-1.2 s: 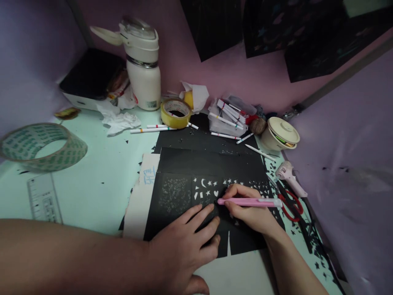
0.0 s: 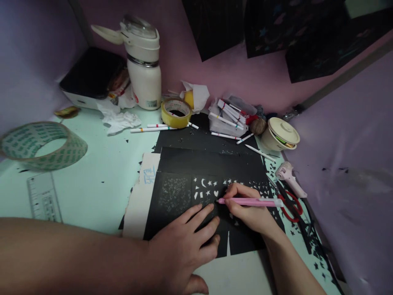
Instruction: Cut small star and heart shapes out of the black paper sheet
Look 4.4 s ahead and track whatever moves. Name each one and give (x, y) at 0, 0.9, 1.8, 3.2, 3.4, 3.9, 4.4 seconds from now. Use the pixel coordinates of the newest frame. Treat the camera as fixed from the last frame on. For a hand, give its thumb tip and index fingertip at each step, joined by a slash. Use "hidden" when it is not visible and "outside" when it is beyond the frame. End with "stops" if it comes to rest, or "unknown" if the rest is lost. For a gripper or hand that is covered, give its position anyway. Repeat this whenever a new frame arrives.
pink craft knife pen: (249, 202) (251, 209) (252, 208) (246, 232) (242, 235) (241, 239) (256, 237)
left hand: outside/(221, 240) outside/(221, 237) (205, 218)/(213, 197) (204, 218)/(214, 197) unknown
right hand: (227, 201)/(229, 204) (226, 201)/(225, 206) (227, 200)/(229, 206) (226, 207)/(224, 214) (224, 208)/(223, 217) (225, 212)/(223, 223) (229, 210)/(229, 218)

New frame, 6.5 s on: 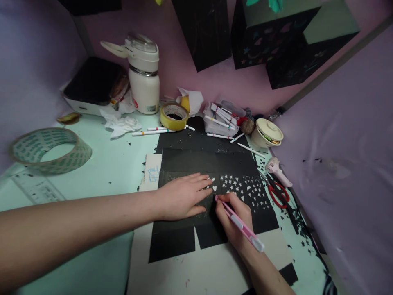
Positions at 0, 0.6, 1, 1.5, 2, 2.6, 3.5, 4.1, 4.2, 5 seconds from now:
pink craft knife pen: (239, 224) (241, 223) (244, 224) (248, 224) (250, 223) (251, 207) (245, 213) (243, 215) (244, 216) (242, 220)
right hand: (218, 201)/(218, 206) (220, 206)/(218, 207) (222, 206)/(218, 208) (224, 205)/(224, 213) (225, 205)/(230, 217) (225, 195)/(227, 199) (220, 198)/(223, 203) (219, 199)/(222, 206) (218, 199)/(223, 207) (218, 202)/(221, 207)

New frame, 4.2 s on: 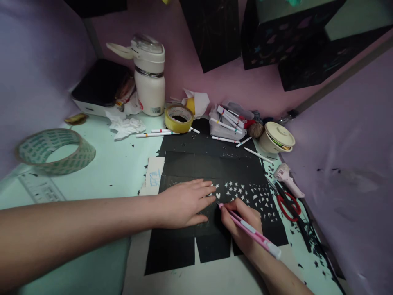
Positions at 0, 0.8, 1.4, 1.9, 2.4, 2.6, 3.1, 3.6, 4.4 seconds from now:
pink craft knife pen: (249, 229) (247, 234) (248, 240) (251, 241) (251, 243) (250, 245) (250, 246) (256, 226) (255, 228)
right hand: (222, 208)/(226, 217) (221, 212)/(224, 217) (224, 215)/(223, 222) (226, 218)/(227, 228) (229, 220)/(227, 230) (227, 221)/(226, 229) (228, 219)/(227, 227) (229, 209)/(230, 213) (228, 210)/(232, 217)

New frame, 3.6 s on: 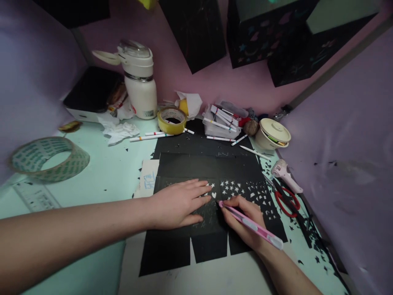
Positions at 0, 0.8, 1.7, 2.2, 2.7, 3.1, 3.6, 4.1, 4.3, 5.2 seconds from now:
pink craft knife pen: (251, 224) (250, 226) (246, 233) (248, 227) (246, 229) (246, 229) (251, 228) (249, 220) (250, 224) (248, 236)
right hand: (223, 208)/(225, 212) (223, 209)/(227, 216) (219, 210)/(223, 220) (221, 209)/(224, 218) (220, 209)/(224, 218) (220, 210)/(224, 220) (224, 208)/(225, 213) (228, 210)/(220, 212) (228, 216)/(219, 216) (224, 220)/(216, 218)

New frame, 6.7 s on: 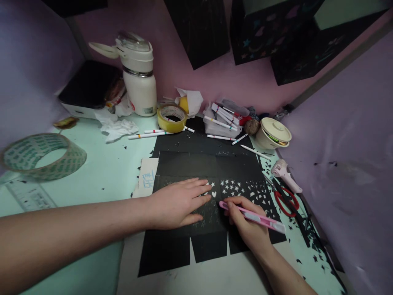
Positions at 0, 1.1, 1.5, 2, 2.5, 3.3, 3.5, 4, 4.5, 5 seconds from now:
pink craft knife pen: (252, 216) (246, 237) (248, 225) (251, 227) (223, 222) (336, 238) (345, 250) (248, 203) (254, 192) (250, 205)
right hand: (228, 202)/(224, 205) (222, 215)/(221, 216) (223, 208)/(221, 211) (227, 207)/(226, 201) (216, 207)/(214, 199) (324, 214)/(341, 211) (320, 216)/(322, 209) (236, 191)/(226, 190) (231, 181)/(225, 177) (223, 194)/(226, 202)

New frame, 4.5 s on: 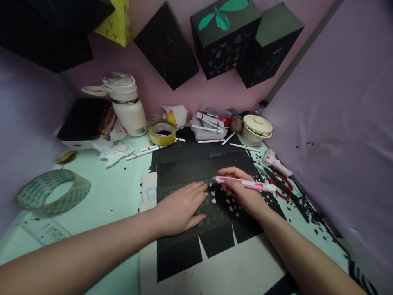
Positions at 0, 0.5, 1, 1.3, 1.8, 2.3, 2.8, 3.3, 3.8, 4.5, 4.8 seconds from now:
pink craft knife pen: (245, 183) (244, 195) (240, 192) (238, 203) (238, 205) (236, 206) (236, 215) (237, 215) (237, 211) stops
right hand: (225, 178)/(220, 176) (220, 191)/(224, 198) (217, 187)/(218, 188) (216, 195)/(215, 196) (217, 197)/(218, 201) (215, 198)/(217, 201) (214, 203)/(214, 206) (215, 204)/(218, 208) (215, 200)/(215, 203) stops

